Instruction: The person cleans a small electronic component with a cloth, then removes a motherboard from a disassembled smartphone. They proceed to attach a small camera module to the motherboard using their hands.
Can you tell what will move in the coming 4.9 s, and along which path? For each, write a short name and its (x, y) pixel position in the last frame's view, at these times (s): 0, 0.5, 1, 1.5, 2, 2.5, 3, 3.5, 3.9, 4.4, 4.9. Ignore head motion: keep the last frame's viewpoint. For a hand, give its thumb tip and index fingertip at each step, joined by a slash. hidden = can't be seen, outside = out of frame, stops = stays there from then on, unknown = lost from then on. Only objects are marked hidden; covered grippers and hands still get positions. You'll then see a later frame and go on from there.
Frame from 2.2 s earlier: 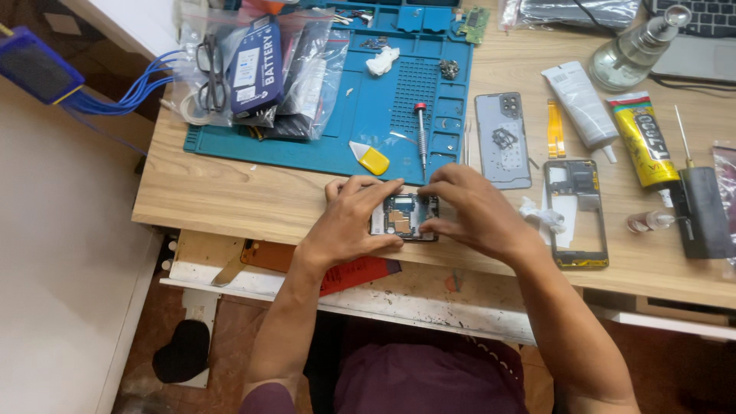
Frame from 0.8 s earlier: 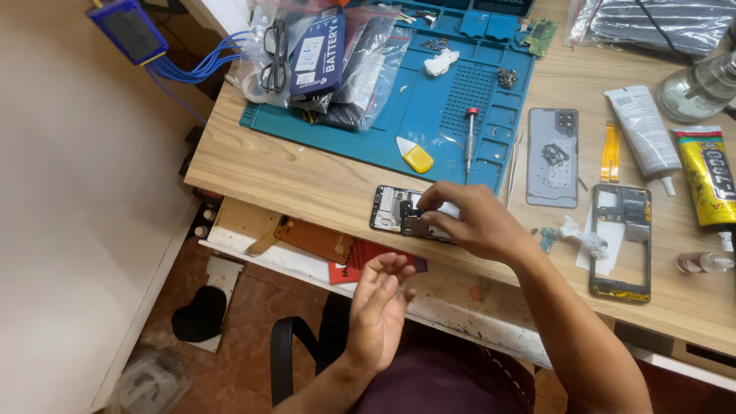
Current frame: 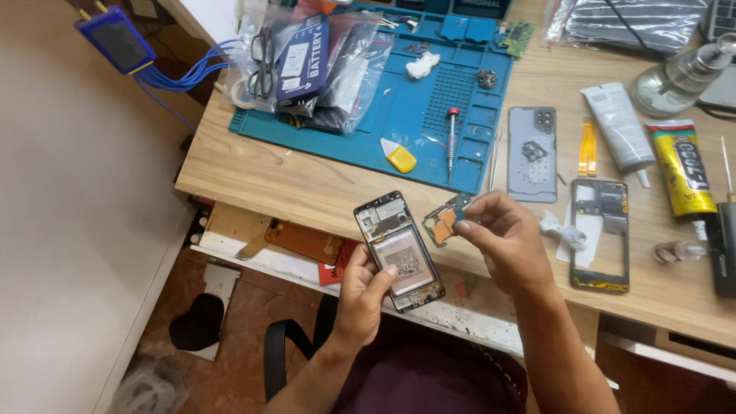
opened smartphone body with battery: (399, 252) (422, 242) (402, 237) (396, 228) (398, 229) (397, 226) (390, 224) stops
blue phone motherboard: (447, 221) (537, 239) (534, 238) (526, 242) (606, 251) (599, 235) (566, 241) (525, 242) (518, 247) (526, 257) (502, 230)
left hand: (394, 268)/(390, 246) (420, 252)/(418, 231) (405, 251)/(396, 230) (422, 271)/(368, 212) (437, 275)/(392, 211) (438, 269)/(392, 208) (506, 250)/(502, 222) (502, 243)/(506, 237) (495, 240)/(496, 235) (520, 291)/(520, 239) (489, 228)/(482, 217)
right hand: (459, 226)/(469, 216) (542, 253)/(569, 217) (534, 253)/(567, 224) (525, 264)/(556, 230) (622, 274)/(565, 237) (624, 255)/(557, 234) (598, 267)/(525, 247) (516, 265)/(556, 237) (527, 276)/(568, 235) (550, 256)/(568, 213) (547, 229)/(553, 196)

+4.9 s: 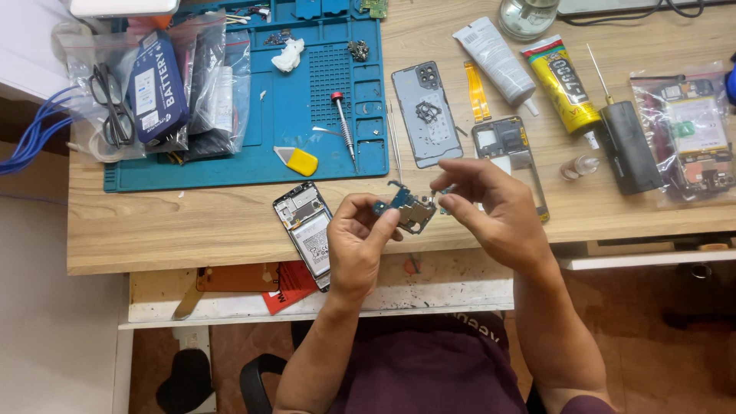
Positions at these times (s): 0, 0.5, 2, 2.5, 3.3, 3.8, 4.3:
blue phone motherboard: (407, 210) (387, 200) (377, 213) (383, 217) (391, 231) (392, 236) (398, 232)
small black camera module: hidden (424, 209) hidden (416, 199) (414, 223) (411, 239) (415, 240)
left hand: (394, 213)/(385, 203) (384, 211)/(354, 174) (369, 226)/(355, 188) (360, 226)/(362, 192) (391, 236)/(362, 195) (392, 226)/(392, 212) (409, 243)/(398, 209)
right hand: (444, 198)/(439, 163) (471, 211)/(470, 205) (427, 190)/(424, 195) (428, 194)/(423, 198) (421, 223)/(411, 219) (416, 236)/(412, 230) (421, 234)/(420, 232)

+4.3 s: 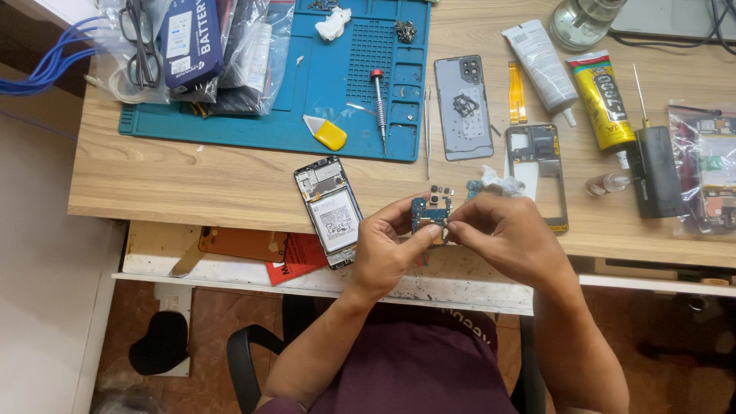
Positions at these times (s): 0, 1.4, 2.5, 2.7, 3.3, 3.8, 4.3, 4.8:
blue phone motherboard: (429, 219) (432, 221) (435, 223) (435, 224) (435, 227) (432, 233) (429, 227) (390, 207)
small black camera module: (445, 229) (449, 227) (449, 230) (449, 230) (451, 232) (450, 236) (447, 226) (405, 195)
left hand: (440, 230)/(432, 196) (446, 233)/(433, 199) (440, 233)/(434, 200) (442, 235)/(435, 200) (447, 235)/(437, 204) (442, 239)/(435, 215) (430, 227)/(424, 204) (391, 211)/(381, 185)
right hand: (453, 224)/(450, 223) (454, 223)/(451, 222) (455, 230)/(452, 227) (456, 229)/(451, 228) (455, 234)/(453, 231) (453, 238)/(452, 237) (457, 230)/(457, 222) (464, 196)/(461, 195)

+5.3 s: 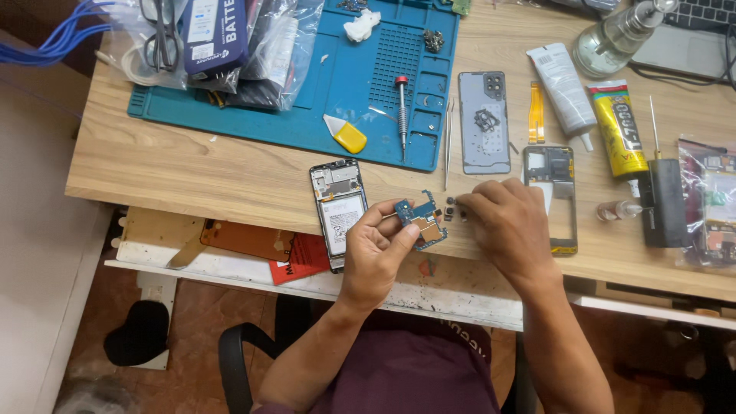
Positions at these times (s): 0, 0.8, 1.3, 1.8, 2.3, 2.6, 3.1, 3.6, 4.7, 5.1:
blue phone motherboard: (421, 222) (439, 231) (437, 216) (433, 215) (442, 210) (449, 216) (452, 225) (463, 234) (469, 226) (471, 225)
small black camera module: (438, 213) (456, 229) (454, 205) (451, 206) (459, 201) (462, 216) (468, 242) (471, 255) (476, 246) (475, 244)
small black camera module: (462, 212) (481, 221) (482, 222) (484, 241) (485, 259) (486, 270) (480, 231) (485, 233) (493, 233) (492, 232)
left hand: (417, 226)/(413, 200) (435, 230)/(436, 206) (428, 214)/(426, 193) (423, 211)/(419, 193) (434, 206)/(432, 185) (447, 208)/(445, 186) (456, 216)/(461, 192) (475, 232)/(482, 224) (468, 236)/(466, 194) (469, 226)/(470, 208)
right hand: (466, 202)/(464, 205) (484, 217)/(482, 215) (491, 218)/(489, 213) (448, 295)/(455, 297) (444, 297)/(448, 294) (487, 278)/(483, 275) (486, 229)/(483, 232) (490, 232)/(485, 235) (495, 238)/(495, 233) (496, 238)/(493, 233)

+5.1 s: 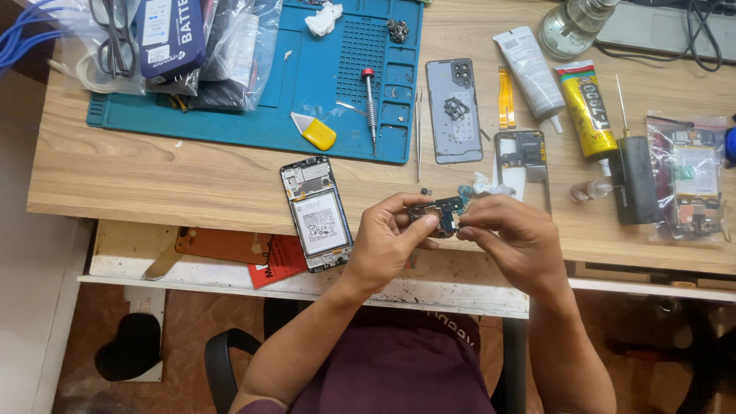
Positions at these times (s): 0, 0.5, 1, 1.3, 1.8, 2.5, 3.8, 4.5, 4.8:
small black camera module: (458, 222) (458, 219) (450, 227) (460, 222) (471, 210) (449, 218) (451, 235) stops
left hand: (436, 218)/(438, 199) (438, 216)/(437, 195) (437, 216)/(435, 196) (437, 218)/(436, 197) (439, 221)/(440, 197) (446, 227)/(451, 220) (442, 228)/(448, 216) (442, 230)/(441, 211) (442, 230)/(441, 212)
right hand: (461, 228)/(458, 223) (459, 223)/(457, 220) (453, 230)/(448, 224) (461, 221)/(458, 219) (476, 214)/(476, 203) (457, 218)/(453, 216) (464, 228)/(458, 224) (455, 231)/(449, 226) (456, 233)/(453, 230)

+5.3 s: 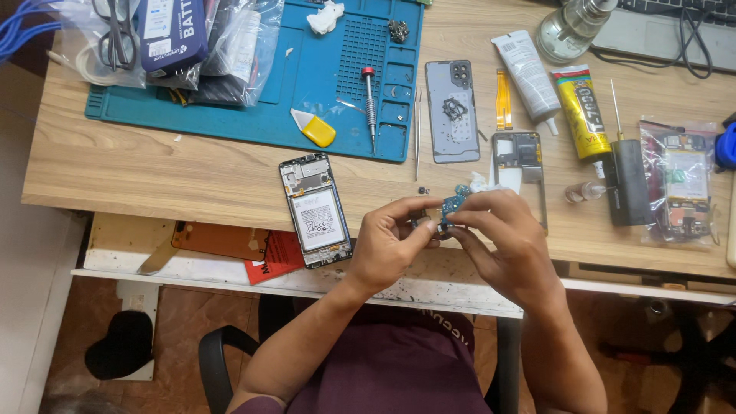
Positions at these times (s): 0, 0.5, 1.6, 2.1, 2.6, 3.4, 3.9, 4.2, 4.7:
blue phone motherboard: (443, 215) (436, 220) (445, 219) (445, 221) (437, 217) (441, 215) (438, 215) (437, 216) (422, 204)
left hand: (435, 223)/(442, 200) (430, 229)/(433, 185) (442, 226)/(446, 221) (438, 226)/(440, 223) (430, 224)/(433, 183) (440, 226)/(436, 198) (440, 225)/(434, 196) (440, 227)/(435, 199) (431, 210)/(421, 185)
right hand: (453, 223)/(449, 221) (462, 222)/(446, 237) (450, 226)/(447, 222) (456, 226)/(452, 220) (458, 226)/(455, 220) (455, 228)/(449, 224) (452, 228)/(449, 227) (453, 230)/(458, 224) (462, 220)/(468, 202)

